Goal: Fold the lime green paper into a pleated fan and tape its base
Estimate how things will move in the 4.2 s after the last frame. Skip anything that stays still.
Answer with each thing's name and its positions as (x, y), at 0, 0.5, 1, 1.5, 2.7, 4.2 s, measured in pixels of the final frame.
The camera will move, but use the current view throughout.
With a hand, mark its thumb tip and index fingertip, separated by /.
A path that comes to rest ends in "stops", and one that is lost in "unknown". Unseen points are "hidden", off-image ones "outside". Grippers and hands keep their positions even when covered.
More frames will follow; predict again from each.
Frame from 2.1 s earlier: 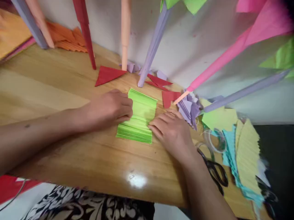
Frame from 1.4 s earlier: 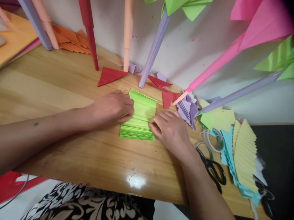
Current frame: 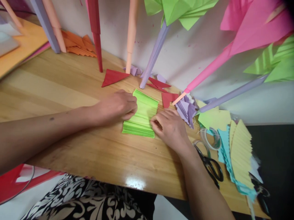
left hand: (132, 110)/(129, 115) (136, 100)/(134, 99) (137, 102)/(139, 98) (136, 108)/(138, 105) (132, 109)/(126, 114) (133, 110)/(125, 115)
right hand: (154, 119)/(154, 125) (159, 115)/(157, 119) (159, 115)/(157, 120) (159, 115)/(157, 119) (155, 118)/(153, 122) (152, 118)/(152, 122)

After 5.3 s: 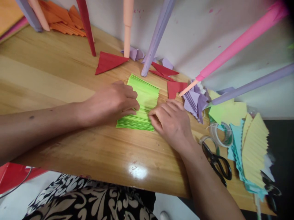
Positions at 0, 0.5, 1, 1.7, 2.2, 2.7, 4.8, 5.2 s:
left hand: (137, 108)/(132, 112) (136, 108)/(129, 111) (130, 97)/(123, 101) (136, 96)/(139, 82) (135, 100)/(141, 93) (132, 101)/(137, 99) (131, 103)/(129, 106) (130, 104)/(128, 108)
right hand: (151, 112)/(151, 118) (153, 112)/(153, 117) (157, 111)/(156, 116) (160, 109)/(158, 114) (158, 109)/(157, 114) (150, 114)/(151, 104) (152, 113)/(152, 119) (153, 113)/(152, 119)

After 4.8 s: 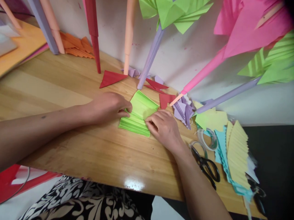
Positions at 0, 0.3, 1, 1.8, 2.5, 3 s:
right hand: (147, 120)/(147, 125) (148, 120)/(147, 125) (148, 120)/(148, 125) (147, 119)/(147, 122) stops

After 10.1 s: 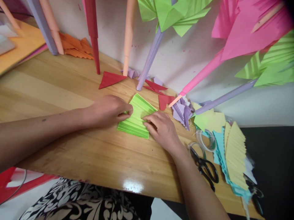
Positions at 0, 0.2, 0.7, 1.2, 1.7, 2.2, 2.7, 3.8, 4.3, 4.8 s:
lime green pleated paper: (137, 117) (137, 117) (137, 117) (137, 117) (136, 117) (138, 118) (138, 115) (142, 105) stops
left hand: (127, 113)/(125, 118) (127, 113)/(125, 117) (127, 113)/(125, 118) (127, 113)/(125, 117) (126, 114)/(122, 118) (128, 113)/(125, 118) (136, 104)/(137, 102) (140, 108)/(139, 80) (133, 98)/(131, 76) (134, 98)/(131, 78)
right hand: (144, 122)/(142, 121) (144, 122)/(142, 121) (144, 123)/(142, 121) (144, 121)/(143, 122) (144, 121)/(143, 122) (148, 119)/(148, 123) (152, 118)/(150, 121) (149, 117)/(151, 119) (158, 113)/(165, 115) (154, 114)/(153, 109)

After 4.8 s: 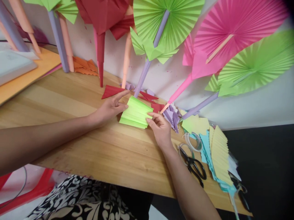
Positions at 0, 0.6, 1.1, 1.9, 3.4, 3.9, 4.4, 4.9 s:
lime green pleated paper: (136, 113) (138, 116) (137, 115) (137, 114) (135, 116) (142, 107) (135, 118) (133, 120)
left hand: (131, 106)/(129, 91) (135, 112)/(137, 103) (133, 109)/(139, 100) (131, 109)/(136, 93) (130, 114)/(133, 109) (131, 114)/(141, 105) (131, 111)/(135, 99) (130, 108)/(130, 109)
right hand: (147, 119)/(147, 115) (150, 117)/(149, 116) (151, 118)/(150, 116) (149, 119)/(148, 115) (145, 120)/(144, 120) (152, 119)/(153, 115) (147, 118)/(146, 112) (149, 118)/(146, 116)

